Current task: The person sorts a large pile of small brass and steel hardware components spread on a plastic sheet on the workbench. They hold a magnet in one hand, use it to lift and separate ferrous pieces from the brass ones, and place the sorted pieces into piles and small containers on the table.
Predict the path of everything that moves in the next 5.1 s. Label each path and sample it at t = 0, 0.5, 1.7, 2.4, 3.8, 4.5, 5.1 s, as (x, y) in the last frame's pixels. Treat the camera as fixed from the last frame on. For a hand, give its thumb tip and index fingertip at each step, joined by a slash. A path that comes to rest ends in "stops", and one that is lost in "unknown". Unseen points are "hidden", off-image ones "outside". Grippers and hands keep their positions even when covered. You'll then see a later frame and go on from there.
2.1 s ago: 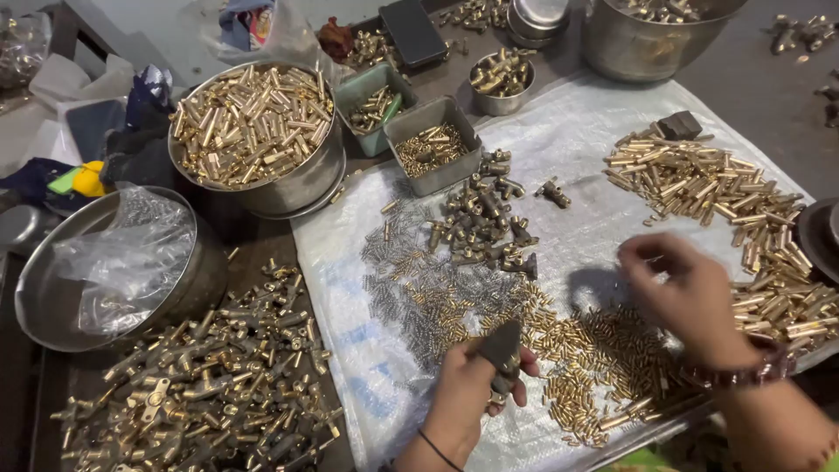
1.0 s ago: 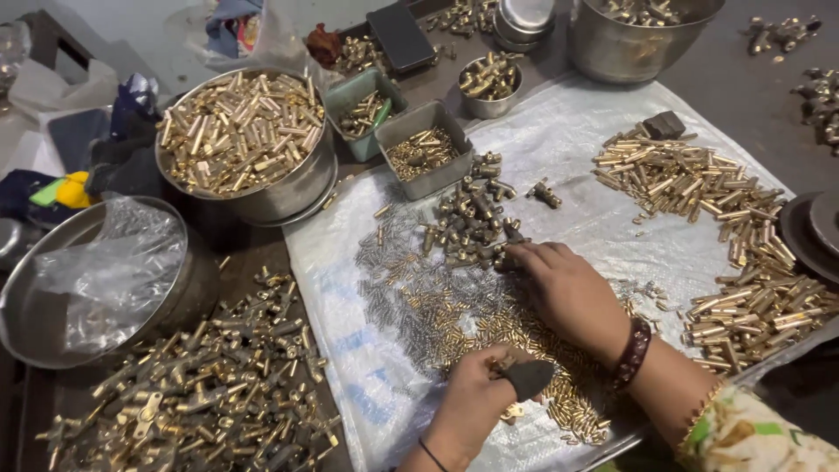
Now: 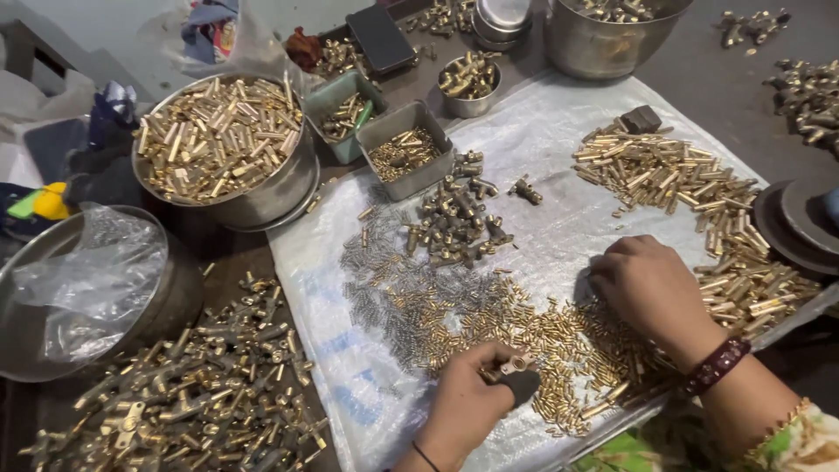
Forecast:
dark pointed magnet: (520, 385) (529, 398) (522, 383) (517, 382) (488, 354) (479, 345) (467, 339)
flanged brass fitting: (509, 366) (512, 376) (504, 366) (498, 364) (492, 393) (488, 394) (492, 401)
left hand: (532, 379)/(528, 365) (532, 393)/(536, 372) (532, 380)/(540, 361) (517, 382)/(522, 360) (499, 346)/(518, 356) (483, 328)/(509, 357) (466, 329)/(492, 344)
right hand: (591, 279)/(590, 265) (524, 358)/(518, 345) (562, 320)/(549, 311) (558, 308)/(552, 300) (654, 254)/(648, 243) (581, 278)/(582, 268) (515, 372)/(510, 350)

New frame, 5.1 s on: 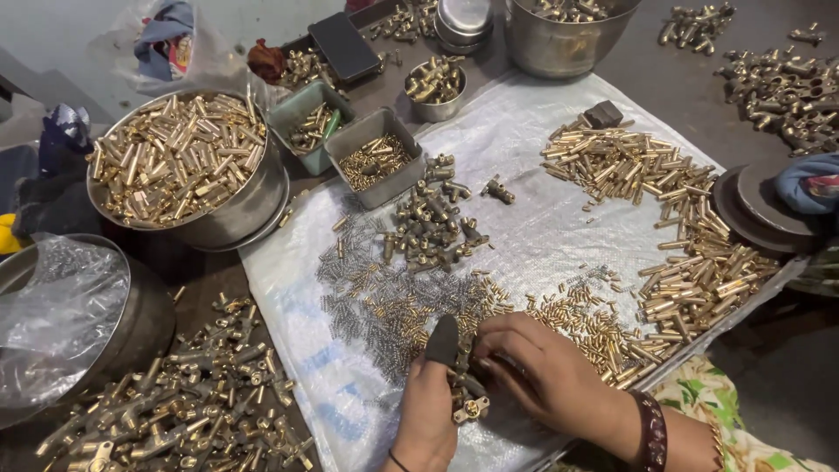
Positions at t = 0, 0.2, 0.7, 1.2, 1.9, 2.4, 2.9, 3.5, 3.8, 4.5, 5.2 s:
dark pointed magnet: (443, 341) (449, 342) (453, 355) (400, 340) (395, 394) (525, 383) (500, 383) (506, 387) (502, 377) (518, 392) (467, 349)
flanged brass fitting: (469, 401) (468, 401) (464, 394) (432, 380) (91, 471) hidden hidden hidden hidden hidden hidden
flanged brass fitting: (498, 190) (498, 190) (498, 190) (511, 235) (534, 319) (511, 367) (487, 361) (496, 363) (489, 360) (502, 369) (481, 380)
left hand: (441, 331)/(468, 343) (446, 336)/(466, 346) (462, 341)/(484, 347) (403, 320)/(447, 339) (414, 399)/(390, 324) (523, 398)/(536, 375) (498, 387)/(507, 348) (500, 390)/(508, 352) (514, 369)/(519, 347) (511, 398)/(512, 385) (473, 337)/(502, 373)
right hand: (490, 371)/(483, 349) (488, 369)/(481, 348) (492, 234)/(488, 218) (514, 254)/(505, 239) (546, 327)/(525, 299) (565, 281)/(558, 271) (529, 345)/(519, 328) (525, 355)/(517, 342) (679, 251)/(668, 237) (525, 351)/(516, 342) (482, 274)/(482, 267)

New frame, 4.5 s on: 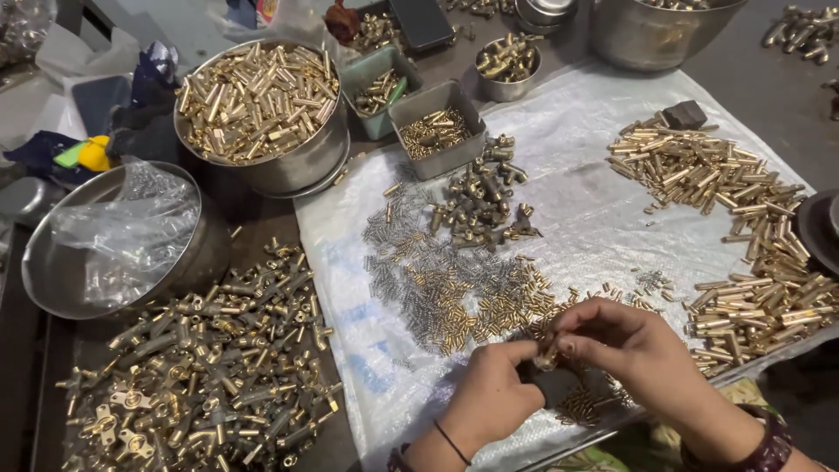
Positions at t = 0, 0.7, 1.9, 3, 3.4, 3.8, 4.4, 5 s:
dark pointed magnet: (554, 384) (511, 332) (500, 322) (524, 347) (524, 334) (521, 342) (524, 340) (517, 274)
flanged brass fitting: (543, 358) (521, 363) (511, 361) hidden hidden hidden hidden hidden
flanged brass fitting: (524, 228) (524, 228) (524, 228) (505, 310) (502, 330) (508, 329) (513, 323) (508, 257)
left hand: (547, 388)/(549, 376) (519, 321)/(543, 361) (503, 320)/(522, 334) (526, 344)/(510, 298) (531, 334)/(532, 327) (527, 342)/(528, 322) (532, 336)/(535, 316) (517, 288)/(530, 246)
right hand: (570, 345)/(562, 334) (535, 262)/(536, 255) (531, 355)/(528, 333) (525, 291)/(523, 266) (623, 260)/(617, 249) (587, 276)/(580, 260) (583, 331)/(574, 311) (616, 244)/(611, 219)

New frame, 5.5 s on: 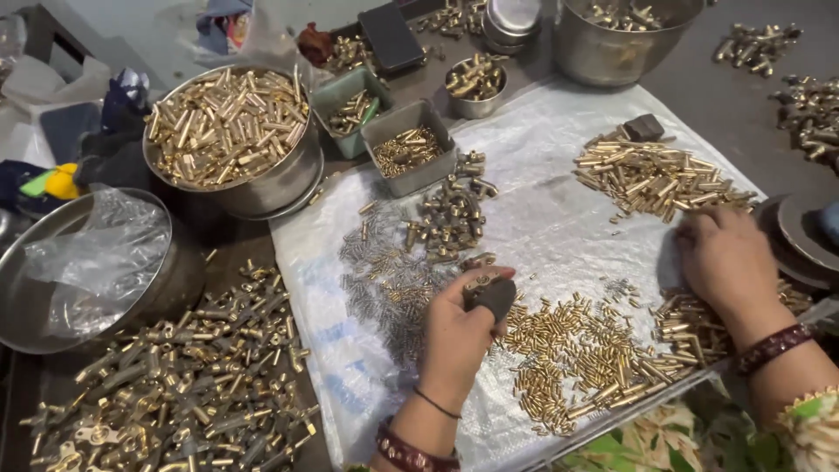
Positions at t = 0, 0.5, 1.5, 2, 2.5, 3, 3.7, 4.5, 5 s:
dark pointed magnet: (493, 298) (509, 331) (466, 297) (477, 304) (486, 311) (476, 304) (488, 316) (508, 330) (536, 365)
flanged brass fitting: (480, 282) (499, 307) (482, 335) (489, 348) (490, 355) (490, 354) hidden hidden hidden
flanged brass fitting: (477, 261) (477, 261) (477, 261) (477, 261) (477, 261) (477, 261) (513, 249) (491, 316) (528, 343)
left hand: (501, 300)/(510, 275) (500, 337)/(510, 304) (468, 284)/(501, 327) (481, 302)/(506, 322) (488, 310)/(498, 330) (478, 292)/(512, 319) (487, 323)/(503, 303) (512, 328)/(519, 314) (548, 361)/(555, 338)
right hand: (681, 238)/(687, 220) (522, 292)/(509, 284) (552, 306)/(555, 298) (519, 333)/(514, 316) (510, 349)/(509, 324) (521, 344)/(515, 322) (504, 261)/(501, 239) (652, 306)/(651, 295) (548, 334)/(539, 321)

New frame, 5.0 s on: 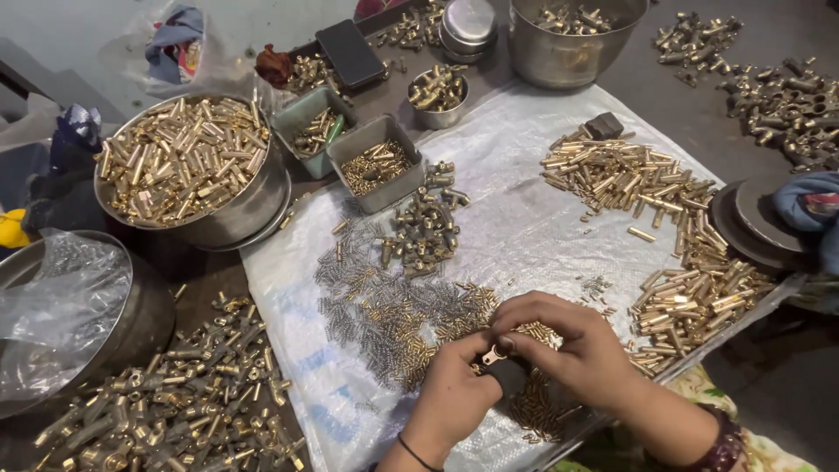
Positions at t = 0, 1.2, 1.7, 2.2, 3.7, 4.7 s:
dark pointed magnet: (505, 375) (492, 357) (492, 357) (500, 368) (448, 325) (466, 344)
flanged brass fitting: (492, 357) (477, 338) (476, 340) (480, 344) (458, 383) (461, 383)
left hand: (516, 369)/(521, 345) (481, 368)/(489, 326) (493, 355)/(492, 329) (505, 366)/(515, 363) (452, 312)/(479, 342) (477, 333)/(490, 343)
right hand: (512, 343)/(502, 331) (507, 336)/(499, 321) (524, 310)/(513, 296) (511, 344)/(499, 325) (491, 352)/(485, 333) (415, 197)/(425, 159)

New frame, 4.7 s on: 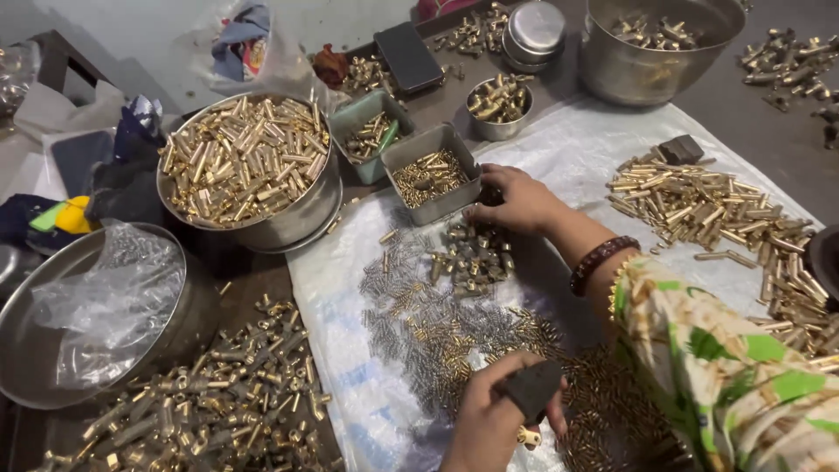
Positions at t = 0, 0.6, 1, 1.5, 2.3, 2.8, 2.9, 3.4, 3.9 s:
dark pointed magnet: (531, 385) (528, 375) (529, 383) (547, 393) (547, 394) (572, 418) (576, 424) (453, 388) (303, 402)
bunch of dark brass fittings: (489, 191) (544, 285) stops
left hand: (545, 376)/(557, 387) (535, 371)/(543, 374) (539, 378)/(550, 372) (548, 396)/(552, 363) (563, 389)/(563, 372) (576, 414)/(569, 378) (583, 418)/(577, 382) (463, 407)/(472, 359) (320, 433)/(302, 366)
right hand: (473, 215)/(485, 176) (608, 304)/(595, 276) (582, 338)/(581, 292) (585, 358)/(580, 333) (673, 339)/(644, 319) (590, 395)/(581, 376) (598, 391)/(590, 372) (690, 284)/(689, 259) (723, 279)/(717, 267)

